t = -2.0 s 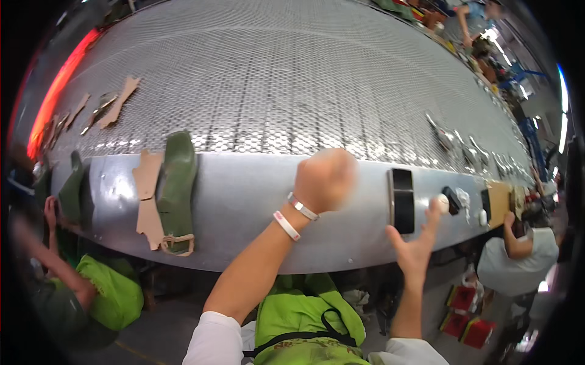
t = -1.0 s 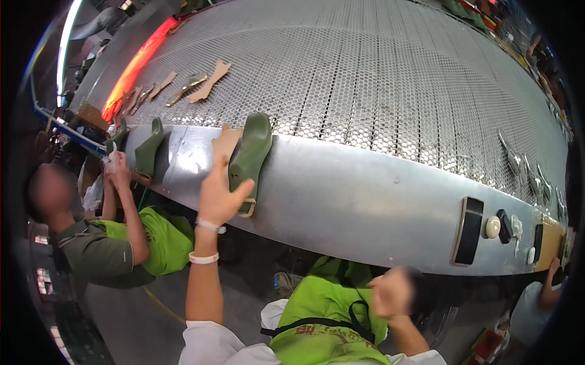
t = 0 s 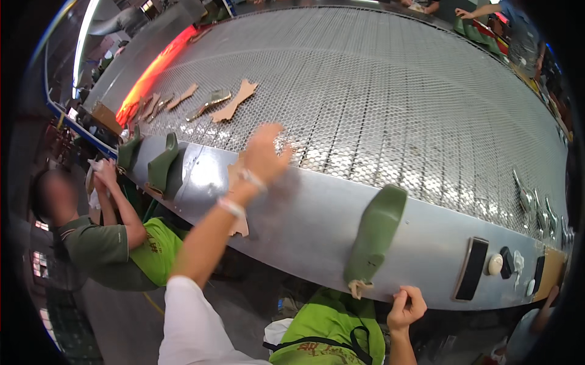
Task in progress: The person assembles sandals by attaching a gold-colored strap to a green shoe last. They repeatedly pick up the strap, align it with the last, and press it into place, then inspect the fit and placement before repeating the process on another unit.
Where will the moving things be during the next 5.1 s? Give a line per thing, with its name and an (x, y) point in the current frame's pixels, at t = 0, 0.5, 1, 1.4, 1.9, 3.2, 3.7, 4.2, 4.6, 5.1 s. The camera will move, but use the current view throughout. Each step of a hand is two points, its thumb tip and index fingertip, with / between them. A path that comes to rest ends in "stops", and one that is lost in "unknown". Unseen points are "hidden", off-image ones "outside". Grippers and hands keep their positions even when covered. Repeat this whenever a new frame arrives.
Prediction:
green shoe last: (376, 235) (376, 235) (376, 235) (376, 235) (376, 235) (376, 235) (324, 212) (309, 305) (291, 309) (287, 305)
gold-edged sandal sole: (208, 105) (208, 105) (204, 103) (211, 100) (222, 104) (351, 290) (350, 281) (331, 269) (306, 279) (302, 274)
glittery gold strap with tan lining: (238, 205) (238, 205) (238, 205) (238, 205) (238, 205) (212, 199) (302, 236) (255, 299) (259, 287) (259, 289)
strap with tan lining: (235, 100) (233, 99) (228, 94) (219, 106) (220, 126) (192, 197) stops
left hand: (287, 146)/(281, 128) (226, 115)/(223, 101) (223, 98)/(212, 88) (220, 113)/(206, 95) (230, 119)/(219, 98) (203, 203)/(206, 187) (307, 251)/(302, 224) (272, 309)/(272, 293) (283, 294)/(276, 285) (274, 301)/(267, 275)
right hand: (403, 292)/(402, 289) (399, 293)/(400, 294) (381, 307)/(392, 303) (383, 290)/(384, 287) (372, 289)/(370, 287) (355, 305)/(340, 274) (369, 282)/(344, 262) (315, 304)/(297, 293) (295, 309)/(281, 302) (304, 302)/(318, 292)

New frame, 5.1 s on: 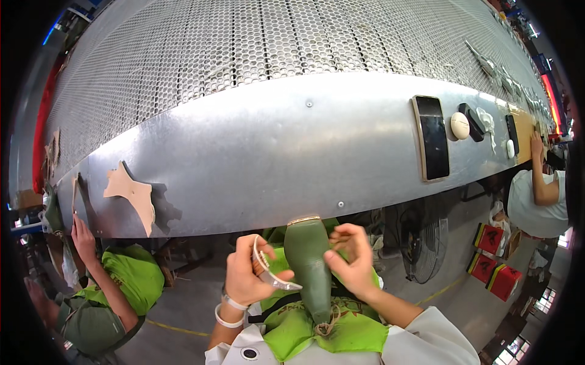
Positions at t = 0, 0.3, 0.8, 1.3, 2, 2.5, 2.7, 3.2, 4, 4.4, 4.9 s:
green shoe last: (309, 266) (297, 254) (292, 260) (289, 278) (274, 291) (262, 317) (255, 320) (246, 324) (225, 327) (250, 310) (245, 311)
gold-edged sandal sole: (304, 221) (294, 221) (289, 221) (284, 223) (265, 242) (237, 283) (232, 285) (229, 290) (228, 307) (259, 269) (249, 276)
glittery gold strap with tan lining: (270, 269) (313, 280) (294, 276) (291, 264) (276, 274) (255, 306) (249, 307) (248, 311) (239, 323) (258, 292) (248, 296)
left hand: (295, 272)/(267, 245) (319, 312)/(298, 259) (263, 264)/(262, 264) (255, 248)/(261, 245) (237, 251)/(248, 256) (213, 266)/(228, 268) (209, 265)/(224, 269) (214, 268)/(227, 272) (216, 281)/(225, 282) (235, 274)/(234, 276) (234, 282)/(233, 281)
right hand: (327, 251)/(336, 230) (327, 273)/(317, 268) (323, 259)/(322, 252) (318, 235)/(309, 234) (295, 251)/(288, 251) (264, 291)/(265, 288) (254, 292)/(257, 289) (241, 303)/(250, 297) (227, 332)/(242, 316) (274, 281)/(270, 256) (249, 277)/(268, 263)

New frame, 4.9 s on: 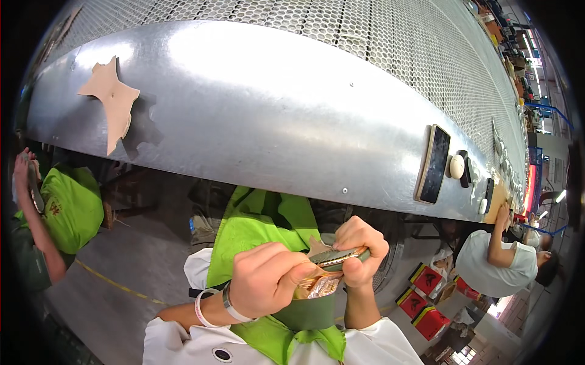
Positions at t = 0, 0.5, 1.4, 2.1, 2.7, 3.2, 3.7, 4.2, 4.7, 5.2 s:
green shoe last: (313, 301) (306, 312) (311, 304) (311, 304) (310, 305) (310, 306) (311, 307) (316, 317) (318, 318) (282, 305)
gold-edged sandal sole: (331, 260) (321, 272) (330, 266) (322, 273) (324, 270) (323, 272) (321, 277) (327, 292) (334, 283) (269, 263)
glittery gold strap with tan lining: (317, 283) (296, 295) (326, 270) (323, 271) (321, 270) (322, 272) (324, 274) (337, 302) (327, 292) (289, 280)
left hand: (310, 266)/(304, 264) (307, 279)/(288, 278) (296, 291)/(296, 284) (291, 310)/(303, 276) (294, 301)/(297, 279) (296, 289)/(291, 289) (296, 287)/(295, 288) (312, 309)/(307, 300) (299, 312)/(300, 292) (283, 314)/(287, 275)
right hand: (340, 261)/(341, 248) (327, 284)/(329, 261) (371, 260)/(351, 248) (371, 260)/(353, 249) (367, 260)/(350, 251) (364, 262)/(348, 250) (368, 265)/(352, 254) (388, 289)/(373, 280) (356, 298)/(353, 275) (318, 268)/(327, 240)

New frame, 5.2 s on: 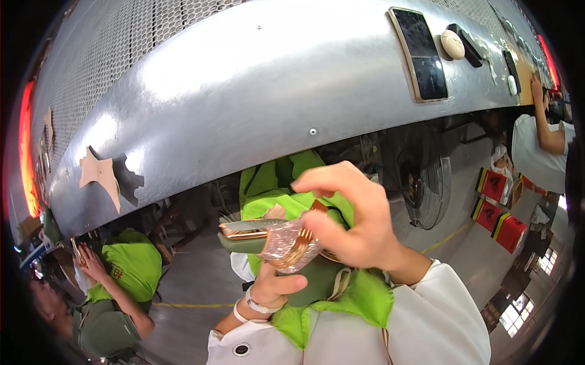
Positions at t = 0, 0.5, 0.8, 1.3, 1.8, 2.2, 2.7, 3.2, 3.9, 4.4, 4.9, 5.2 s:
green shoe last: (306, 269) (292, 283) (285, 291) (271, 291) (278, 262) (287, 248) (292, 244) (289, 247) (298, 247) (306, 238) stops
gold-edged sandal sole: (279, 230) (264, 253) (256, 265) (270, 285) (276, 255) (286, 243) (292, 241) (288, 243) (298, 244) (306, 235) stops
glittery gold strap with tan lining: (292, 245) (263, 255) (251, 274) (252, 311) (260, 274) (269, 259) (271, 256) (270, 256) (278, 253) (287, 238) (290, 235) (290, 234)
right hand: (308, 225)/(302, 191) (308, 253)/(311, 256) (295, 268)/(301, 264) (305, 300)/(285, 277) (310, 286)/(296, 236) (322, 213)/(282, 189) (322, 217)/(286, 197) (314, 234)/(289, 200) (320, 256)/(311, 203) (329, 251)/(318, 194) (334, 259)/(317, 193) (334, 260)/(318, 193)

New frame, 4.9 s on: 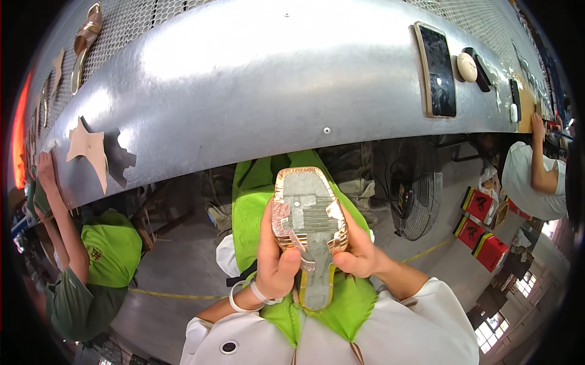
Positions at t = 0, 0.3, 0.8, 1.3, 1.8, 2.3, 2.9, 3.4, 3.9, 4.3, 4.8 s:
green shoe last: (310, 239) (310, 238) (311, 238) (318, 236) (320, 240) (318, 239) (270, 208) (275, 209) (288, 199) (226, 104) (228, 106)
gold-edged sandal sole: (311, 235) (311, 235) (314, 235) (317, 235) (318, 241) (320, 242) (273, 174) (279, 178) outside outside outside
glittery gold strap with tan lining: (291, 235) (290, 234) (294, 235) (297, 241) (293, 247) (298, 251) (255, 178) (266, 182) hidden outside outside
left hand: (296, 251)/(278, 195) (302, 255)/(275, 195) (312, 263)/(277, 196) (314, 272)/(284, 193) (314, 271)/(288, 195) (312, 282)/(301, 200) (287, 234)/(275, 173) (304, 250)/(289, 197) (287, 276)/(275, 219) (193, 147)/(165, 117) (194, 4)/(183, 21)
right hand: (334, 262)/(321, 194) (334, 263)/(321, 194) (324, 272)/(325, 195) (337, 249)/(330, 202) (336, 268)/(334, 210) (354, 242)/(337, 209) (305, 260)/(338, 213) (315, 252)/(342, 223) outside/(321, 6) outside outside

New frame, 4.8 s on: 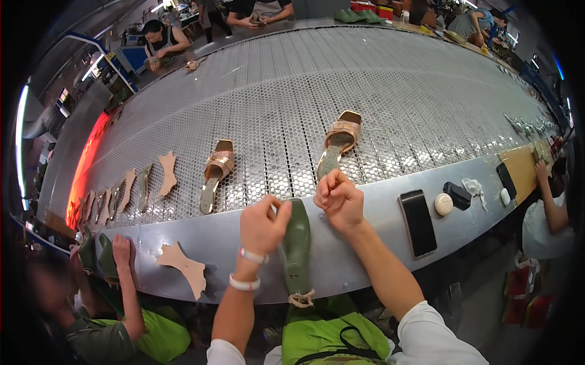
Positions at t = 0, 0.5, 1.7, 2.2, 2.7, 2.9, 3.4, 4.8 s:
left hand: (289, 206)/(281, 213) (280, 199)/(274, 209) (266, 210)/(267, 206) (260, 213)/(261, 211) (255, 216)/(256, 213) (253, 216)/(253, 215) (243, 212)/(242, 211) (210, 202)/(214, 206)
right hand: (333, 190)/(335, 186) (319, 209)/(326, 197) (277, 206)/(295, 199) (269, 210)/(286, 201) (262, 215)/(277, 206) (258, 215)/(272, 208) (252, 217)/(254, 206) (246, 215)/(243, 209)

